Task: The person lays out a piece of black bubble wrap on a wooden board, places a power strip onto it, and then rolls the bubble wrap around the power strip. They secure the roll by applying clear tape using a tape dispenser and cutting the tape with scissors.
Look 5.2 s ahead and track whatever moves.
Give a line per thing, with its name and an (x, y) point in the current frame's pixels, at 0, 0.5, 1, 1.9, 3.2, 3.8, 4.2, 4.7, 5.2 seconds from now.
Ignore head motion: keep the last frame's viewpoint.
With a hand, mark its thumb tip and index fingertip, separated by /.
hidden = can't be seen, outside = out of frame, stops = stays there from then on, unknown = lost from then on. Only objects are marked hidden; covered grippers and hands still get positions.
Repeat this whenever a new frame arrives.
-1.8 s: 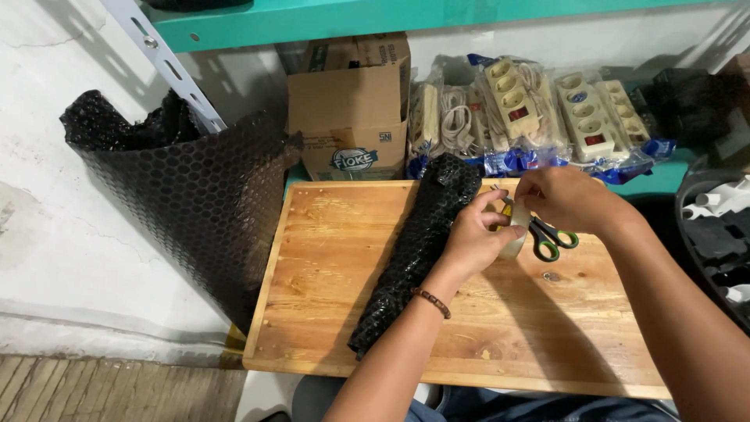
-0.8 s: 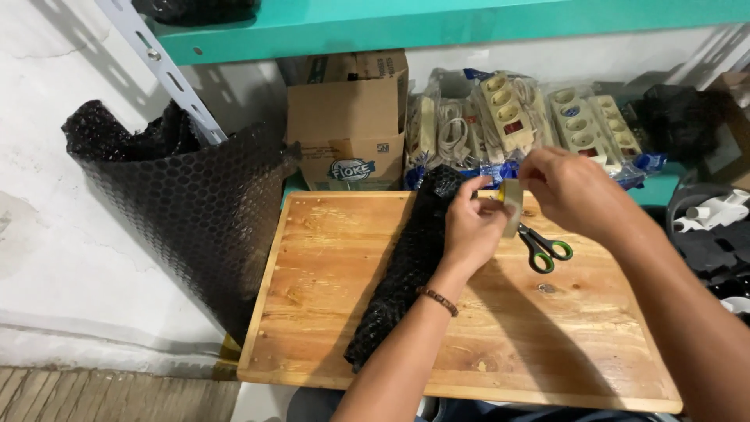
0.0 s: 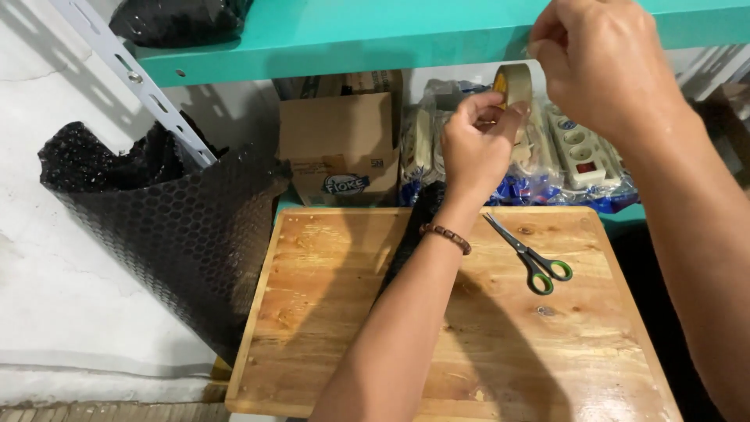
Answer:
black bubble-wrapped package: (405, 252) (405, 252) (405, 252) (409, 301) (433, 290) (434, 283) (436, 284) (434, 278) (433, 277)
roll of clear tape: (512, 94) (512, 92) (511, 99) (507, 110) stops
left hand: (522, 105)/(506, 100) (522, 107)/(509, 100) (518, 115)/(500, 107) (418, 255)/(409, 237) (396, 342)/(408, 316) (414, 365)/(434, 347) (429, 362)/(429, 370) (439, 355)/(431, 365) (435, 355)/(432, 351)
right hand: (554, 43)/(545, 48) (526, 35)/(560, 29) (548, 16)/(578, 31) (441, 283)/(437, 273) (472, 328)/(453, 327) (462, 356)/(442, 353) (465, 360)/(479, 326) (463, 358)/(467, 322) (463, 394)/(445, 362)

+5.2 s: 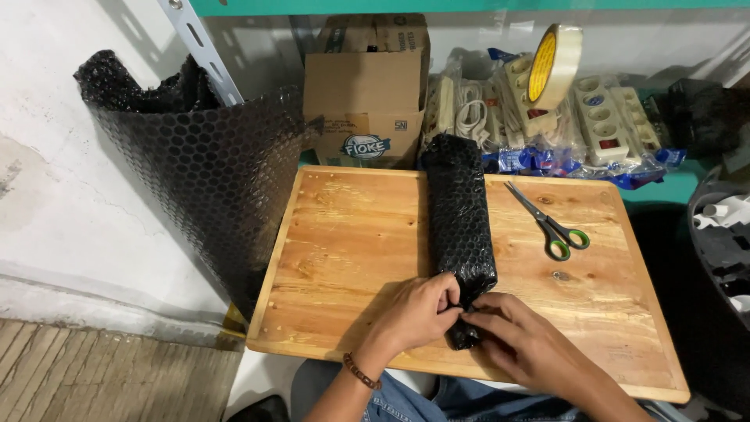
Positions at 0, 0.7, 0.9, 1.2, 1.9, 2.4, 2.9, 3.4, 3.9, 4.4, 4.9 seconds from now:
black bubble-wrapped package: (461, 232) (462, 221) (463, 217) (461, 214) (458, 210) (461, 210) (457, 211) (458, 212) (462, 207) (462, 207) (463, 199)
left hand: (454, 309)/(452, 305) (469, 311)/(460, 293) (475, 301)/(464, 285) (476, 280)/(456, 284) (468, 262)/(450, 271) (472, 260)/(439, 247) (457, 258)/(420, 239) (457, 258)/(421, 243) (466, 247)/(431, 236) (468, 241)/(429, 232) (471, 234)/(433, 224)
right hand: (480, 345)/(465, 314) (484, 296)/(479, 288) (486, 285)/(483, 282) (485, 271)/(484, 266) (477, 256)/(493, 248) (470, 253)/(499, 237) (467, 255)/(490, 234) (504, 114)/(499, 115) (490, 32)/(484, 47) (493, 22)/(494, 38) (500, 22)/(499, 40)

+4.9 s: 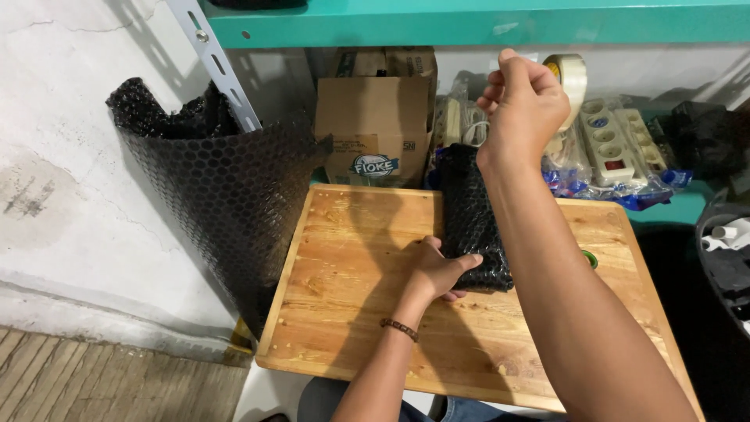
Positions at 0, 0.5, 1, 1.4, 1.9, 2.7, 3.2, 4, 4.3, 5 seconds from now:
small piece of clear tape: (511, 47) (472, 148) (485, 251) (472, 264) (465, 262) (463, 259) (460, 257) (462, 258) (463, 258) hidden
left hand: (479, 254)/(441, 243) (492, 253)/(466, 243) (468, 254)/(437, 243) (463, 258)/(432, 246) (465, 258)/(436, 248) (463, 256)/(435, 250) (465, 254)/(435, 250) (462, 256)/(437, 249) stops
right hand: (507, 55)/(506, 72) (481, 161)/(483, 162) (495, 251)/(504, 254) (472, 261)/(477, 260) (467, 260)/(478, 258) (468, 261)/(476, 250) (467, 259)/(475, 247) (467, 263)/(476, 250) stops

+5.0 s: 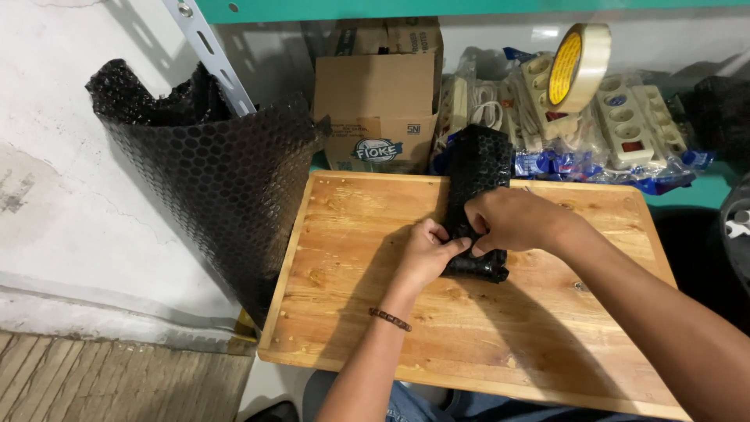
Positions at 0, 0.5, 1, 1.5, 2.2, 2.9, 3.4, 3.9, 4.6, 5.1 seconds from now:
black bubble-wrapped package: (476, 197) (476, 198) (477, 198) (477, 199) (480, 201) (480, 219) (487, 233) (471, 240) (461, 178) (433, 22)
left hand: (467, 242)/(446, 239) (465, 242)/(448, 241) (462, 243)/(447, 242) (462, 241)/(446, 240) (459, 224)/(442, 221) (475, 238)/(440, 227) (460, 258)/(439, 226) (461, 255)/(426, 244) (441, 242)/(445, 172) (376, 2)/outside
right hand: (477, 256)/(485, 237) (477, 253)/(476, 240) (471, 253)/(475, 239) (465, 274)/(469, 235) (489, 225)/(521, 206) (487, 253)/(505, 236) (496, 286)/(530, 231) (443, 343)/(462, 266) (482, 383)/(528, 197) (443, 152)/(495, 12)

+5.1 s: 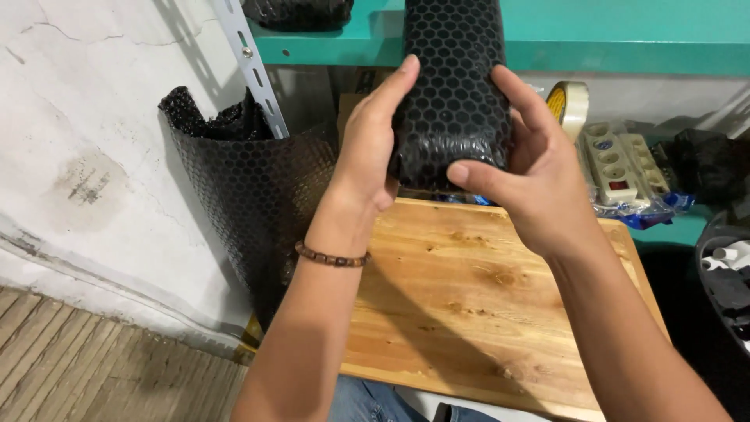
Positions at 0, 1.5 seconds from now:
black bubble-wrapped package: (452, 76) (403, 0)
left hand: (415, 62)/(435, 53) (378, 42)/(362, 7)
right hand: (456, 168)/(498, 71) (409, 41)/outside

